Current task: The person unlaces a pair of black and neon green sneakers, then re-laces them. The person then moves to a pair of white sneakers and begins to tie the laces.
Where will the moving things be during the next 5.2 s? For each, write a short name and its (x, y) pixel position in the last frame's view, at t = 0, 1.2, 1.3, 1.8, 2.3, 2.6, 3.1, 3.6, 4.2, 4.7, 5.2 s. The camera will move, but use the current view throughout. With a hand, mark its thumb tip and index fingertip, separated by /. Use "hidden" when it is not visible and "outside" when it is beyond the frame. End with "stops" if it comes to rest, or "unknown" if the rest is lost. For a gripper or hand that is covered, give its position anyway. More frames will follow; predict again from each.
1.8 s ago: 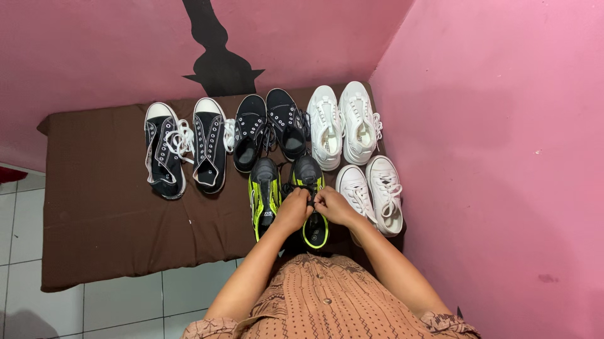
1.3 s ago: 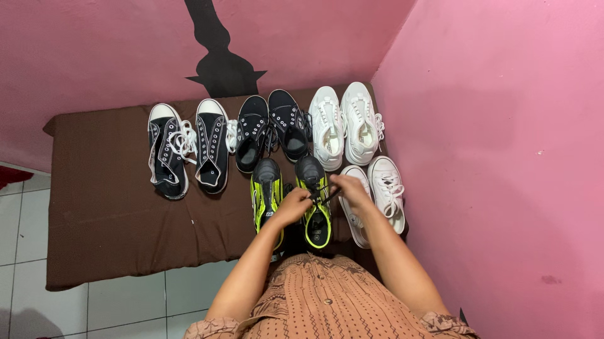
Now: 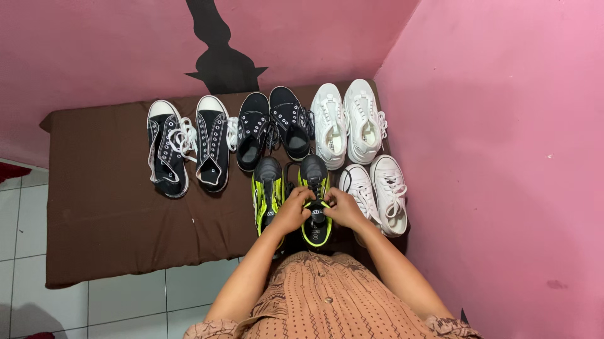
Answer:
left hand: (307, 211)/(312, 195) (322, 201)/(319, 202) (317, 195)/(314, 201) (307, 191)/(307, 197) (321, 203)/(320, 202) (293, 180)/(296, 187) (317, 204)/(313, 202) (315, 205)/(314, 193) (317, 206)/(315, 198) (316, 204)/(315, 201) (314, 203)/(312, 201)

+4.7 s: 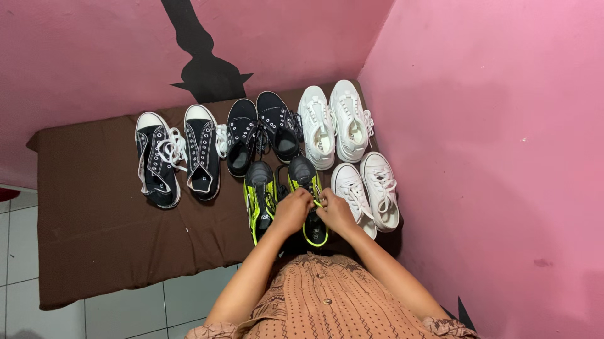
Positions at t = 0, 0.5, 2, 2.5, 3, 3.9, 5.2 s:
right hand: (319, 209)/(322, 197) (316, 206)/(320, 200) (313, 206)/(311, 199) (313, 202)/(313, 199) (310, 202)/(314, 200) (316, 205)/(314, 191) (320, 205)/(330, 184)

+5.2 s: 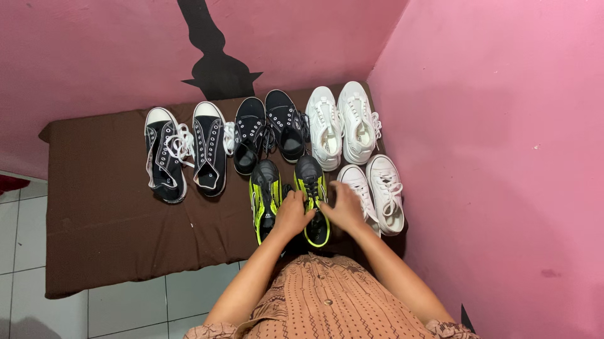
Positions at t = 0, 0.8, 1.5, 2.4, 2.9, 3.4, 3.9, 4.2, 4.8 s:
black shoelace: (314, 191) (311, 185) (311, 186) (314, 191) (313, 187) (306, 192) (313, 189) (312, 189) (301, 192)
left hand: (313, 211)/(303, 199) (309, 201)/(312, 190) (312, 199)/(313, 194) (314, 200)/(311, 200) (315, 196)/(305, 190) (297, 189)/(295, 188) (309, 198)/(307, 197) (312, 194)/(310, 198) (276, 168)/(273, 171)
right hand: (324, 204)/(334, 184) (320, 205)/(323, 195) (323, 203)/(330, 197) (322, 206)/(329, 204) (320, 206)/(328, 202) (321, 205)/(329, 203) (325, 202)/(330, 193) (324, 203)/(328, 192) (319, 207)/(321, 190)

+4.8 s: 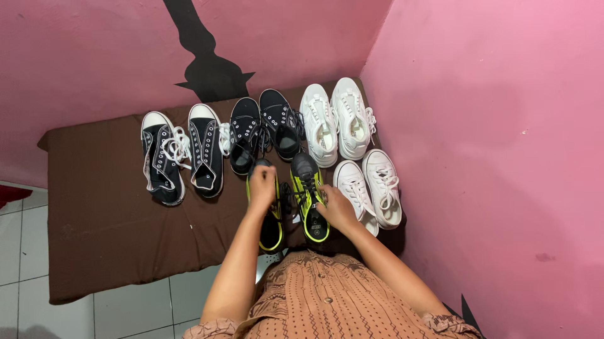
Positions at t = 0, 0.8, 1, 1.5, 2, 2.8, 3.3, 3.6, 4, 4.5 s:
black shoelace: (299, 191) (308, 189) stops
left hand: (274, 168)/(271, 172) (305, 207)/(299, 197) (304, 206)/(298, 198) (306, 208)/(299, 198) (307, 208)/(299, 199) (307, 208)/(300, 199) (306, 207)/(298, 198) (307, 208)/(299, 199) (303, 206)/(297, 199) (304, 206)/(300, 188)
right hand: (318, 206)/(320, 189) (312, 204)/(310, 198) (321, 188)/(321, 189) (312, 196)/(315, 194) (312, 200)/(312, 196) (330, 180)/(330, 182) (320, 193)/(322, 192) (322, 195)/(327, 186) (320, 190)/(323, 189) (321, 198)/(324, 184)

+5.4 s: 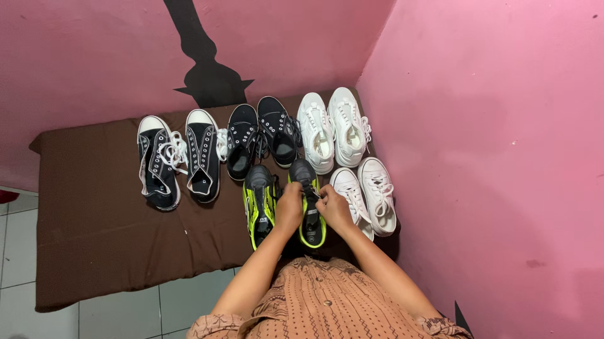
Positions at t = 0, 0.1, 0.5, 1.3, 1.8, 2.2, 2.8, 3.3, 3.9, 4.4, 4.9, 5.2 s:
black shoelace: (308, 190) (304, 191) (310, 190) (298, 190) (310, 191) (307, 191) (292, 190) (308, 193) (301, 191) (308, 194) (300, 195) (302, 191)
left hand: (299, 193)/(300, 189) (294, 191)/(292, 189) (304, 196)/(304, 190) (275, 179)/(282, 182) (306, 194)/(303, 191) (306, 194)/(298, 195) (261, 164)/(261, 174) (308, 198)/(303, 196) (285, 186)/(291, 188) (307, 199)/(302, 194) (288, 194)/(284, 199) (291, 195)/(287, 188)
right hand: (319, 201)/(322, 193) (318, 201)/(321, 193) (316, 203)/(318, 191) (318, 202)/(322, 191) (315, 203)/(319, 190) (313, 203)/(318, 191) (314, 204)/(317, 191) (314, 204)/(318, 191) (315, 203)/(319, 190) (314, 203)/(318, 191) (318, 204)/(323, 190) (310, 206)/(309, 188)

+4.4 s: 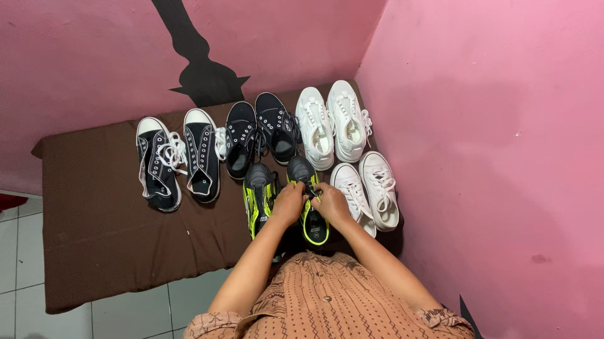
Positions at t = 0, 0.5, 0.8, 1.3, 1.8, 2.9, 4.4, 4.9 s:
black shoelace: (308, 190) (300, 192) (302, 188) (295, 186) (303, 191) (310, 187) (339, 186) (313, 187)
left hand: (307, 196)/(302, 191) (288, 191)/(284, 196) (291, 192)/(286, 185) (287, 170)/(285, 179) (306, 205)/(296, 189) (307, 203)/(295, 189) (305, 203)/(295, 189) (308, 201)/(307, 186)
right hand: (314, 200)/(318, 187) (319, 200)/(323, 186) (310, 202)/(308, 185) (307, 199)/(306, 192) (310, 192)/(313, 188) (321, 181)/(321, 178) (309, 202)/(314, 187) (317, 199)/(321, 191)

